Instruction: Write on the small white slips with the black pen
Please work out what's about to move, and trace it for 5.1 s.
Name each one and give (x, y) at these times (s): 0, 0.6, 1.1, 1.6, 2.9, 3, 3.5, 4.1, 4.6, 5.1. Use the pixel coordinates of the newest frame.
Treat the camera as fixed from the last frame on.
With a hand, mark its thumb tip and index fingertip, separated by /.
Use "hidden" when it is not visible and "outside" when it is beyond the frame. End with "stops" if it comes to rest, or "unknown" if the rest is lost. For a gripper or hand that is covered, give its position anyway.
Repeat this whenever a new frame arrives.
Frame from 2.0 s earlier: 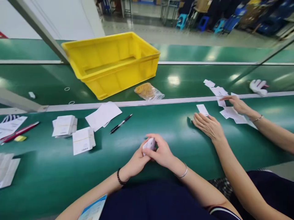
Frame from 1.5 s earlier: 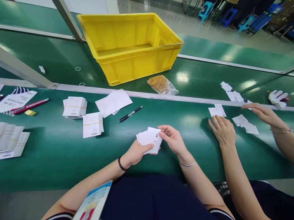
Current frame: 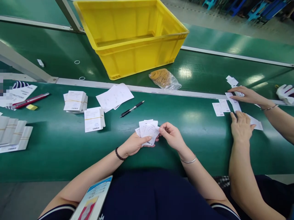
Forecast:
stack of white slips: (148, 133) (148, 134) (142, 129) (146, 133) (147, 134) (146, 134) (144, 134) (143, 132) (141, 132) (139, 131)
left hand: (154, 138)/(156, 130) (154, 136)/(154, 129) (148, 130)/(149, 126) (155, 137)/(155, 130) (154, 135)/(155, 130) (154, 135)/(154, 130) (154, 136)/(151, 129) (151, 134)/(151, 129) (152, 135)/(148, 126) (149, 133)/(146, 125)
right hand: (159, 128)/(161, 131) (157, 129)/(158, 131) (167, 130)/(165, 129) (155, 130)/(159, 134) (159, 129)/(162, 134) (157, 129)/(160, 134) (154, 130)/(155, 132) (155, 127)/(157, 131) (151, 129)/(152, 129) (152, 130)/(152, 131)

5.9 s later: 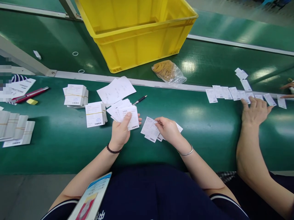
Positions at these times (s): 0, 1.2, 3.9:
stack of white slips: (123, 114) (138, 125) (118, 131)
left hand: (132, 111)/(132, 108) (151, 130)/(147, 119) unknown
right hand: (157, 124)/(153, 123) (151, 124)/(153, 123) (187, 118)/(184, 121)

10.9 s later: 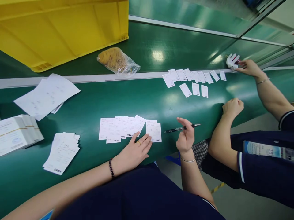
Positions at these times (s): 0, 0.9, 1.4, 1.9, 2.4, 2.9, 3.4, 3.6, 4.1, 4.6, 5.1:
black pen: (183, 128) (182, 125) (174, 126) (179, 127) (174, 127) (174, 128) (171, 130) (171, 129) (171, 129) (171, 130) (171, 136)
right hand: (180, 130)/(181, 121) (171, 122)/(168, 122) (163, 122)/(162, 120) (164, 123)/(164, 121) (160, 126)/(160, 126) (159, 127)/(160, 128) (157, 128)/(158, 130) (157, 128)/(158, 129) (157, 128)/(158, 130) (158, 128)/(158, 130) (164, 129)/(160, 125)

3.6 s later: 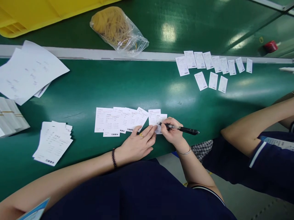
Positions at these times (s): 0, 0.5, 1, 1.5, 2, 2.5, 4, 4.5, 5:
black pen: (178, 128) (178, 128) (178, 128) (178, 135) (192, 130) (177, 126) (175, 125) (175, 134) (157, 130)
small white slip: (161, 123) (161, 123) (161, 123) (160, 124) (181, 113) stops
small white slip: (154, 117) (154, 117) (154, 117) (154, 117) (154, 117) (154, 117) (154, 117) (167, 118) (167, 115)
small white slip: (142, 117) (142, 117) (142, 117) (142, 117) (142, 117) (142, 117) (142, 117) (142, 117) (150, 119)
left hand: (152, 146)/(155, 135) (152, 146)/(156, 135) (153, 146)/(155, 135) (153, 146)/(155, 135) (153, 145)/(155, 132) (153, 147)/(156, 134) (153, 146)/(155, 133) (144, 143)/(145, 130) (144, 142)/(143, 128)
right hand: (162, 124)/(163, 126) (162, 124)/(162, 126) (162, 124)/(163, 126) (169, 126)/(166, 121) (187, 123)/(188, 114) (161, 121)/(160, 118) (160, 121)/(157, 119) (169, 124)/(166, 116) (157, 123)/(151, 121)

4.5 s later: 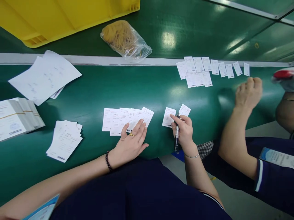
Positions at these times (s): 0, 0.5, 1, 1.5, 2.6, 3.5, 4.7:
black pen: (177, 133) (160, 130) (158, 133) (166, 134) (170, 125) hidden (181, 127)
small white slip: (147, 116) (153, 119) (153, 121) (151, 123) (150, 120) stops
right hand: (171, 123)/(168, 116) (160, 123)/(154, 121) (154, 130)/(153, 126) (159, 128)/(157, 118) (155, 121)/(154, 123) unknown

